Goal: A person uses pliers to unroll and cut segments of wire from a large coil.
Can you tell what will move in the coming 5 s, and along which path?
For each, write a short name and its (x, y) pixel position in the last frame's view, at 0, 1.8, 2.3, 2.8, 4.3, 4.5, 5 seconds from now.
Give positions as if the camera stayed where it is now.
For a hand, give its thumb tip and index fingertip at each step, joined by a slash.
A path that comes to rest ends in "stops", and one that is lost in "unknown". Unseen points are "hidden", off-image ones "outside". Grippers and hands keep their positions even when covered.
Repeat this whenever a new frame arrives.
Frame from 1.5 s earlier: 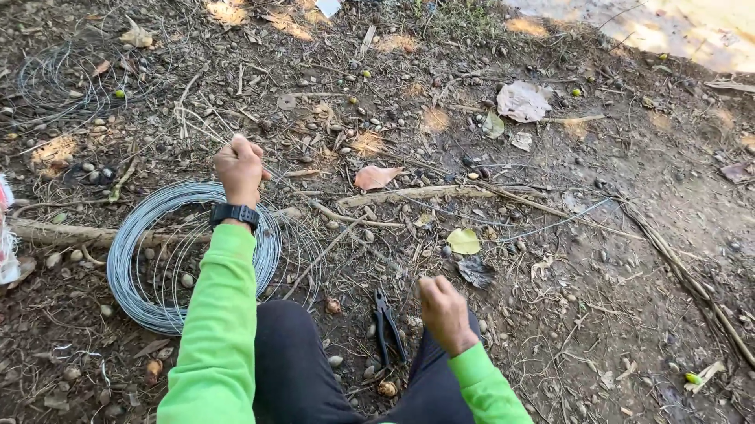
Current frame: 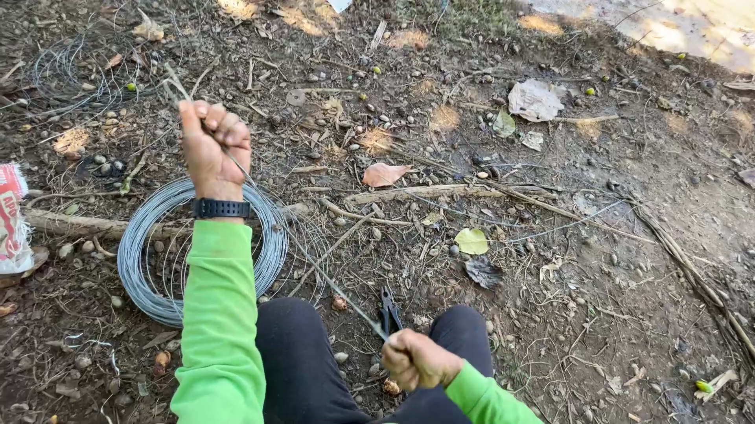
black-handled pliers: (388, 314) (388, 314) (388, 314) hidden (387, 317) (390, 307) (402, 271)
straight folded wire segment: (289, 233) (313, 240) (302, 251) hidden hidden hidden (275, 252)
right hand: (403, 318)/(410, 343) (398, 292)/(404, 297) (382, 315)/(388, 330) (364, 302)/(364, 299) (385, 345)/(394, 332) (389, 323)/(397, 316) (406, 308)/(397, 276)

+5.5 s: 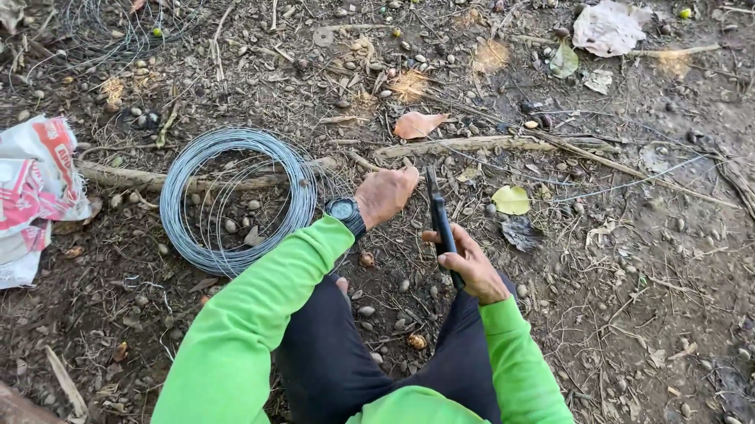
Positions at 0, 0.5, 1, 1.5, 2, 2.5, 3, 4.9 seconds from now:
straight folded wire segment: (283, 224) (258, 233) (258, 211) (254, 206) (267, 236) (298, 205) hidden (356, 180)
left hand: (406, 180)/(406, 179) (405, 180)/(406, 176) (411, 179)/(407, 180) (413, 177)/(412, 178) (420, 183)/(414, 180) (427, 186)/(420, 190) (427, 179)/(425, 184) unknown
right hand: (443, 262)/(434, 231) (442, 263)/(438, 241) (445, 256)/(443, 244) (442, 247)/(444, 244) (451, 251)/(447, 235) (445, 252)/(447, 244) (442, 253)/(444, 247) (413, 239)/(415, 253)

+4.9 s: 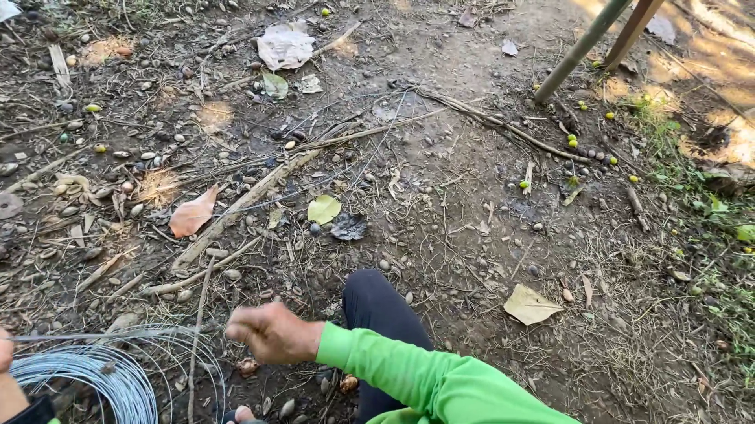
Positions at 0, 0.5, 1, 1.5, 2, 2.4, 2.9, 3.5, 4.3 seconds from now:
black-handled pliers: hidden (294, 339) (294, 339) (294, 339) (286, 344) (280, 347) (270, 325) (260, 319) (263, 320)
straight folded wire segment: (118, 334) (136, 347) (159, 338) (229, 335) (181, 391) outside outside outside outside
right hand: (229, 334)/(245, 343) (270, 325)/(269, 326) (278, 320)/(294, 319) (259, 296)/(254, 300) (307, 352)/(302, 341) (304, 359)/(298, 345) (294, 360)/(268, 344) (279, 359)/(256, 344) (276, 364)/(264, 351)

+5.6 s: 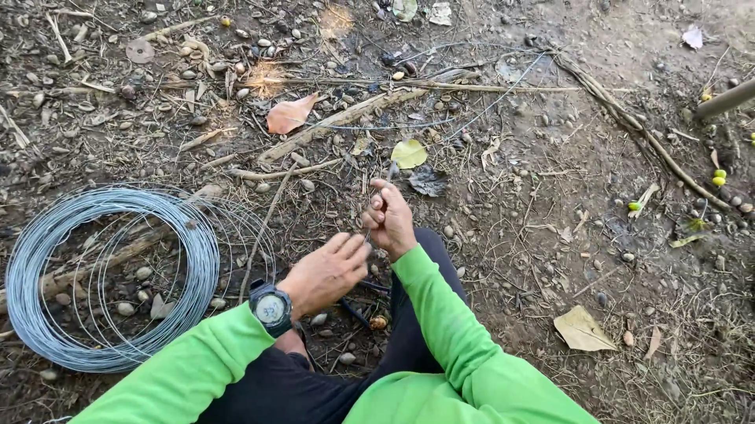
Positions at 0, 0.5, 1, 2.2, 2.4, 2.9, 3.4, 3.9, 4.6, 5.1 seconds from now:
straight folded wire segment: (363, 224) (484, 94) (392, 150) stops
long thin wire strand: hidden hidden (253, 292) (191, 356) (203, 346) (254, 287) (281, 264) (301, 215) (333, 223) (342, 138)
left hand: (350, 276)/(358, 261) (320, 291)/(309, 287) (142, 301)/(148, 297) (72, 340)/(45, 345) (121, 320)/(116, 319) (212, 347)/(205, 351) (240, 298)/(230, 308) (240, 251)/(241, 260) (233, 261)/(229, 266) (266, 144)/(243, 106)
right hand: (386, 187)/(376, 182) (447, 125)/(425, 132) (307, 261)/(306, 266) (219, 195)/(220, 198) (221, 191)/(223, 195) (206, 159)/(205, 142) (284, 206)/(286, 215) (320, 148)/(298, 172) (388, 136)/(387, 144) (372, 135)/(361, 134)

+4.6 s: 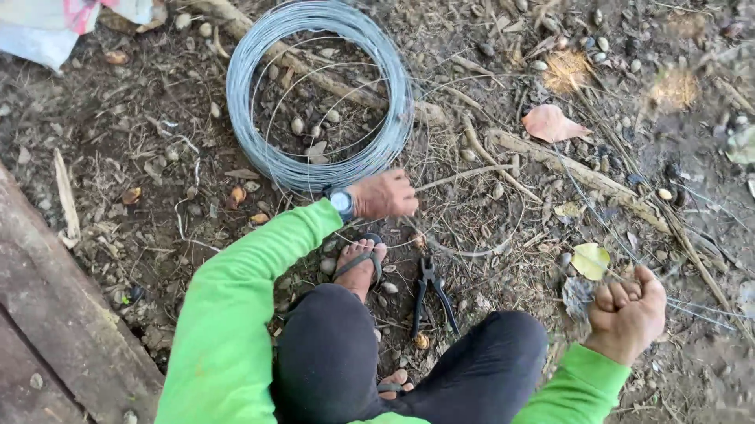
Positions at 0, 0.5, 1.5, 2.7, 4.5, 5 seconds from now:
long thin wire strand: (490, 250) (596, 216) (717, 279) (749, 296) (694, 205) (682, 279)
left hand: (411, 204)/(403, 203) (596, 198)/(650, 167) (653, 256)/(656, 239) (647, 209)/(625, 201) (640, 138)/(621, 140) (647, 143)/(615, 138)
right hand: (653, 278)/(647, 284) (676, 287)/(662, 271) outside outside unknown

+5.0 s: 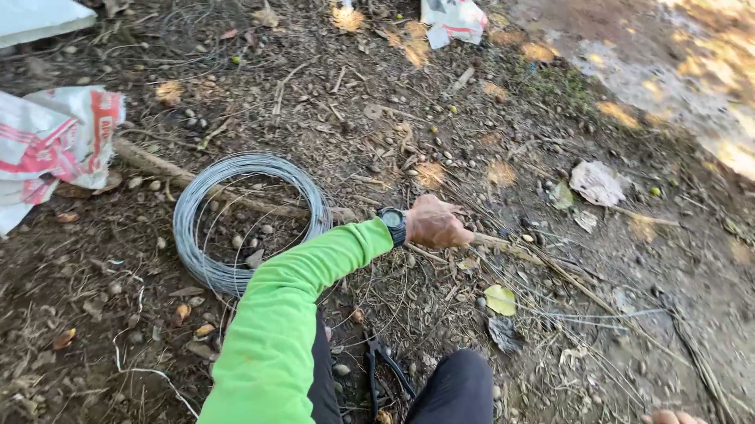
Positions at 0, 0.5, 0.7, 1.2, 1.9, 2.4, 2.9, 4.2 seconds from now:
long thin wire strand: (549, 324) (538, 306) (545, 297) (526, 281) (503, 267) (533, 244) (536, 241) (551, 249)
left hand: (468, 232)/(451, 234) (464, 239)/(454, 241) (473, 253)/(469, 252) (500, 268)/(494, 253) (482, 263)/(477, 267) (506, 252)/(521, 245) (519, 253)/(508, 267) (468, 285)/(452, 290)

